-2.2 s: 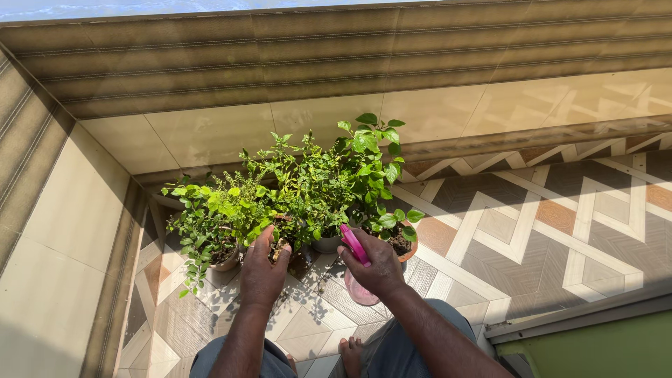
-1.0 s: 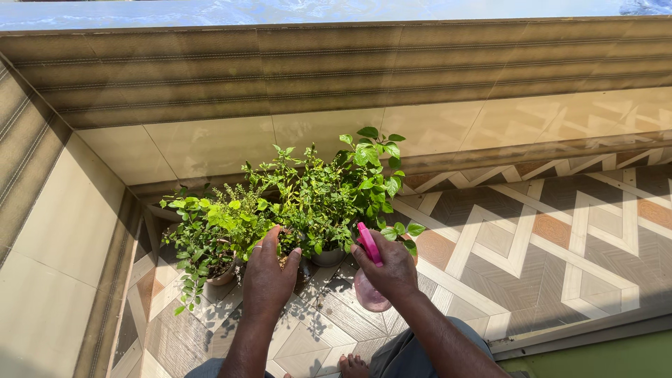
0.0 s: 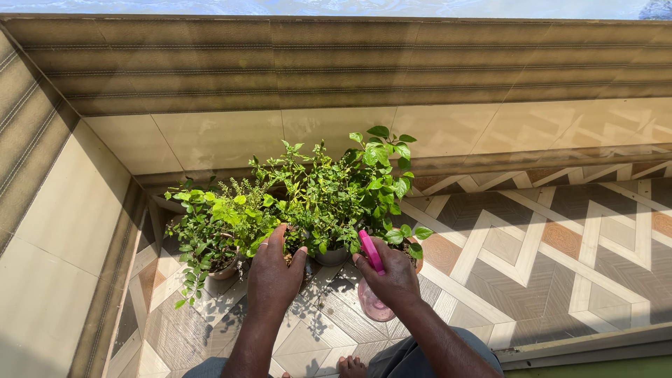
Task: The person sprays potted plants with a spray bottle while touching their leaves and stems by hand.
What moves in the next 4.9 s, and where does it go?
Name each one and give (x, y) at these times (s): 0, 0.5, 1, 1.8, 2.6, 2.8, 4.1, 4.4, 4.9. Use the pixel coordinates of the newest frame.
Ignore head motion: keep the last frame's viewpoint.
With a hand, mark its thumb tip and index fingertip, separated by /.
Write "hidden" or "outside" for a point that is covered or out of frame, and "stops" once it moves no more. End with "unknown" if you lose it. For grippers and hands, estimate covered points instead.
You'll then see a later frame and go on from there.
left hand: (304, 250)/(280, 225) (303, 249)/(279, 224) (302, 249)/(281, 227) (315, 257)/(299, 233) (311, 255)/(293, 231) stops

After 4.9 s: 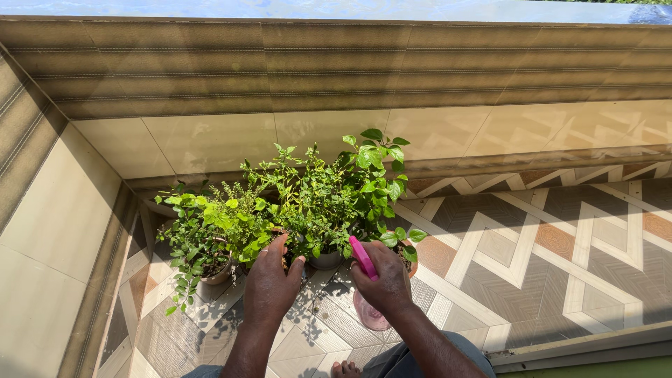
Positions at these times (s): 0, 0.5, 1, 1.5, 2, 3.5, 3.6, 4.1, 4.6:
pink spray bottle: (369, 285) (366, 284) (355, 274) (328, 273) (258, 275) (243, 282) (244, 279) (245, 289) (246, 291)
left hand: (302, 260)/(282, 236) (305, 260)/(285, 237) (362, 306)/(341, 255) (337, 281)/(324, 266) (268, 256)/(245, 247) (252, 264)/(252, 249) (252, 264)/(253, 246) (257, 274)/(260, 259) (255, 275)/(259, 260)
right hand: (355, 265)/(356, 248) (354, 260)/(352, 245) (347, 255)/(346, 240) (320, 298)/(322, 246) (338, 287)/(344, 265) (353, 265)/(366, 234) (353, 266)/(366, 234) (353, 267)/(365, 238) (354, 268)/(365, 241)

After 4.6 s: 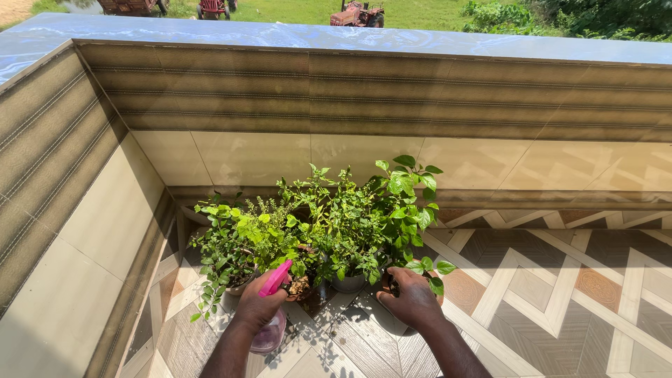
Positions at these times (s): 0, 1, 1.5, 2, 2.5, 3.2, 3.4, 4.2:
left hand: (281, 294)/(286, 279) (275, 283)/(279, 266) (278, 283)/(281, 265) (280, 286)/(284, 267) stops
right hand: (379, 297)/(392, 270) (382, 295)/(398, 269) (356, 286)/(370, 262) (342, 306)/(348, 268) (371, 279)/(390, 258) (354, 303)/(358, 271) (366, 276)/(381, 255) (354, 293)/(367, 261)

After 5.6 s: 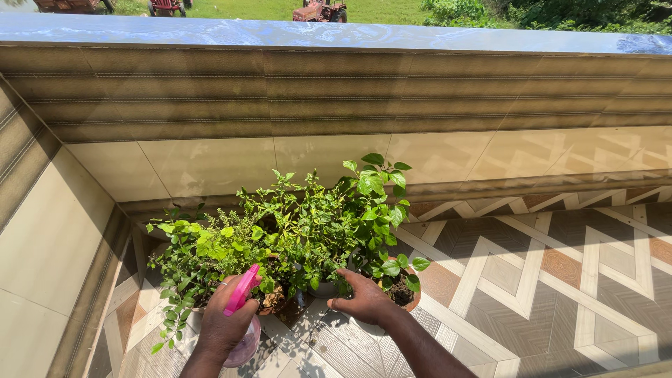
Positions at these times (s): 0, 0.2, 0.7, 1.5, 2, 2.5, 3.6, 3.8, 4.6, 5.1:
pink spray bottle: (242, 316) (241, 316) (241, 316) (237, 315) (223, 317) (212, 321) (232, 320) (237, 320) stops
left hand: (251, 303)/(256, 277) (252, 302)/(255, 276) (251, 304)/(255, 277) (242, 300)/(248, 279) (226, 296)/(227, 282) (214, 299)/(213, 283) (239, 302)/(246, 281) (245, 303)/(248, 282) (249, 306)/(255, 285) (250, 307)/(256, 283)
right hand: (331, 307)/(342, 269) (328, 309)/(336, 271) (330, 298)/(344, 263) (337, 285)/(352, 258) (334, 288)/(347, 255) (333, 290)/(347, 258) (333, 295)/(346, 263) (335, 294)/(348, 263) (335, 300)/(351, 268) (335, 301)/(351, 269)

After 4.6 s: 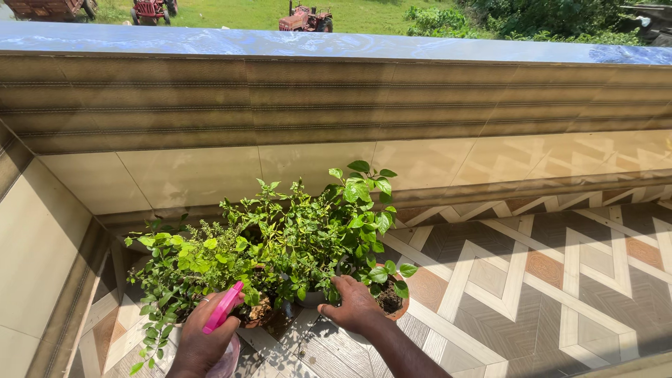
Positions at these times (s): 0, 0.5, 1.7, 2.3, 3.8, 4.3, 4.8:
pink spray bottle: (222, 334) (223, 331) (232, 321) stops
left hand: (232, 319)/(238, 297) (233, 320)/(240, 294) (241, 321)/(245, 296) (241, 325)/(245, 297) (244, 323)/(252, 295) (245, 326)/(247, 296) (243, 323)/(247, 296)
right hand: (321, 310)/(337, 276) (321, 310)/(337, 276) (341, 236)/(353, 217) (320, 259)/(330, 239) (341, 235)/(354, 223) (365, 253)/(350, 232) (381, 256)/(372, 226)

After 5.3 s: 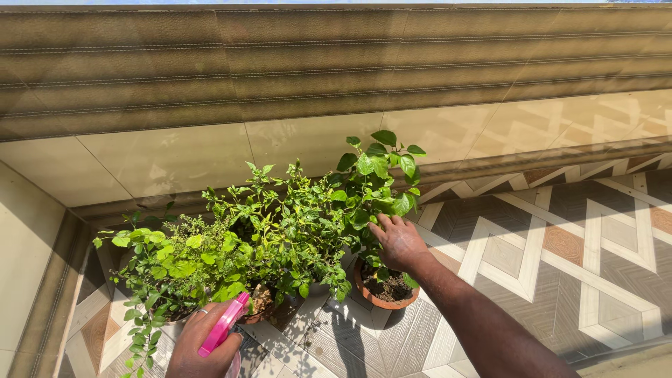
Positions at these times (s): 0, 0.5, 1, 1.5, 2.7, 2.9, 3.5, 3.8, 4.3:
pink spray bottle: (223, 338) (213, 340) (226, 345) (247, 338) (239, 337) (237, 337) (232, 338) (230, 328) (231, 318)
left hand: (235, 338)/(238, 307) (223, 334)/(227, 301) (242, 327)/(239, 295) (263, 321)/(263, 292) (251, 315)/(248, 288) (249, 313)/(245, 288) (246, 315)/(243, 295) (244, 307)/(242, 284) (242, 302)/(244, 278)
right hand: (385, 257)/(373, 223) (361, 281)/(367, 260) (340, 310)/(350, 285) (343, 320)/(350, 298) (324, 310)/(336, 264) (323, 309)/(336, 264) stops

